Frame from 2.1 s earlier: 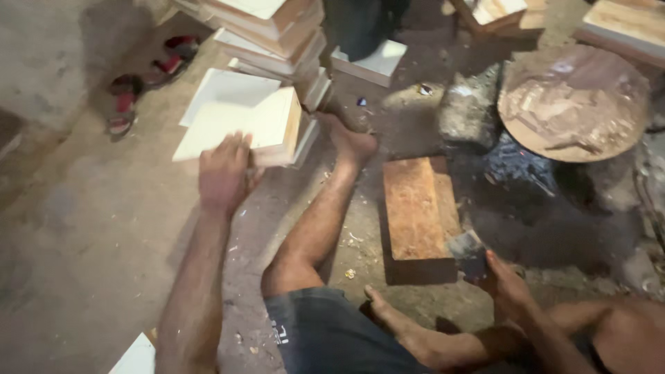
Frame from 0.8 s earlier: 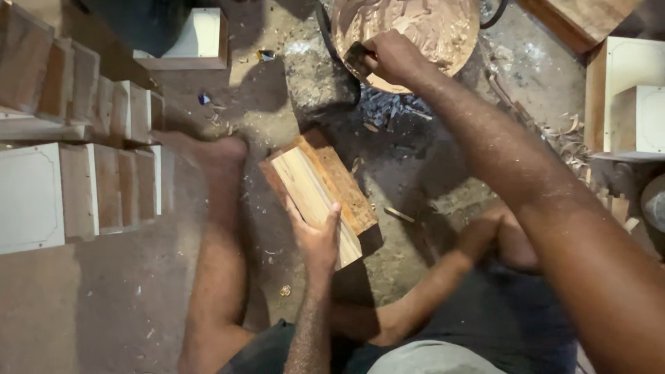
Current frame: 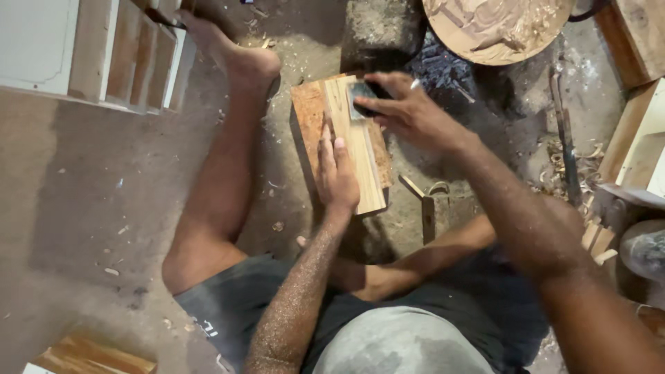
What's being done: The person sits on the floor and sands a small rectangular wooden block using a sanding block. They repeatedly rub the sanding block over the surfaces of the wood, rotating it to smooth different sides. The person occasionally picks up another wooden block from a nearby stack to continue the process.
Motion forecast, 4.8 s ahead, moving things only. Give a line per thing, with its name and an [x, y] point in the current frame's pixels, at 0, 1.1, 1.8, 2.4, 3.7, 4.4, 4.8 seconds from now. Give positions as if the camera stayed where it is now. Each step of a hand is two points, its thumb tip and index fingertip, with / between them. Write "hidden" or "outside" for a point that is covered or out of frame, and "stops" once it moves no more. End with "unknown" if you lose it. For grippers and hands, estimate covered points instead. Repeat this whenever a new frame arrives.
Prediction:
small wooden box with white panel: [351, 145] [352, 136] [339, 154] [345, 146] [342, 120] [365, 146] [352, 147]
flat metal putty scraper: [365, 100] [387, 178] [460, 36] [409, 99] [492, 40] [446, 97] [374, 85]
left hand: [341, 143]/[329, 123] [335, 131]/[326, 112] [357, 158]/[317, 145] [335, 158]/[324, 138] [349, 150]/[302, 109] [373, 194]/[354, 180] [349, 181]/[326, 147]
right hand: [376, 123]/[357, 100] [384, 210]/[372, 189] [460, 42]/[463, 30] [423, 97]/[409, 93] [496, 53]/[493, 41] [464, 98]/[447, 93] [382, 119]/[367, 98]

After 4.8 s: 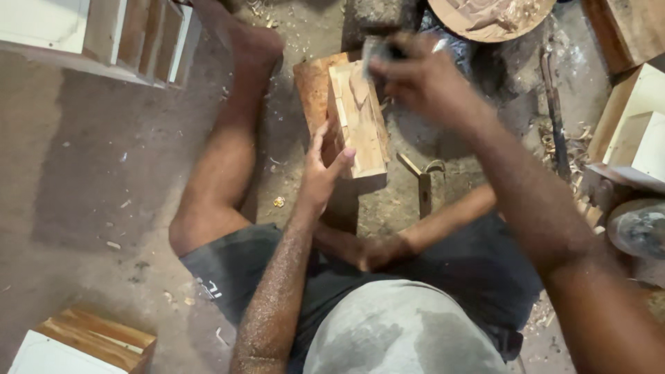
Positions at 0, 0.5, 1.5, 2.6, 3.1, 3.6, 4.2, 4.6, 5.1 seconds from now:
small wooden box with white panel: [356, 119] [367, 114] [354, 108] [357, 110] [350, 113] [363, 110] [354, 108] [357, 110] [338, 123]
flat metal putty scraper: [380, 56] [414, 165] [379, 97] [439, 146] [368, 44] [409, 150] [400, 34] [393, 187] [420, 176]
left hand: [353, 151]/[331, 121] [358, 147]/[336, 121] [340, 146]/[323, 121] [365, 121]/[336, 107] [345, 145]/[330, 123] [351, 142]/[337, 120] [343, 135]/[331, 115] [342, 133]/[333, 113] [350, 144]/[314, 127]
right hand: [387, 91]/[373, 69] [409, 194]/[397, 169] [396, 105]/[380, 103] [452, 163]/[443, 138] [381, 79]/[367, 59] [416, 174]/[402, 151] [397, 54]/[389, 25] [391, 206]/[384, 185] [437, 175]/[420, 164]

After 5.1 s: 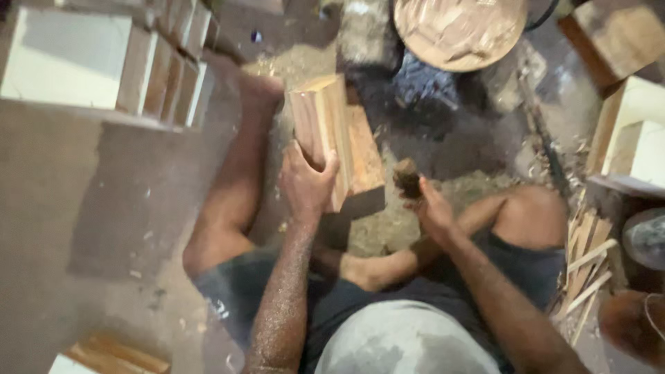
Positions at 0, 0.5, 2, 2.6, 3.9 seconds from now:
flat metal putty scraper: [407, 179] [382, 129] [406, 151] [321, 59] [397, 118]
left hand: [333, 153]/[300, 140] [311, 121]/[310, 121] [343, 143]/[300, 123] [308, 124]/[310, 126] [343, 84]/[316, 58]
right hand: [423, 176]/[407, 168] [389, 155]/[388, 131] [421, 161]/[407, 150] [329, 78]/[317, 74] [411, 134]/[406, 118]

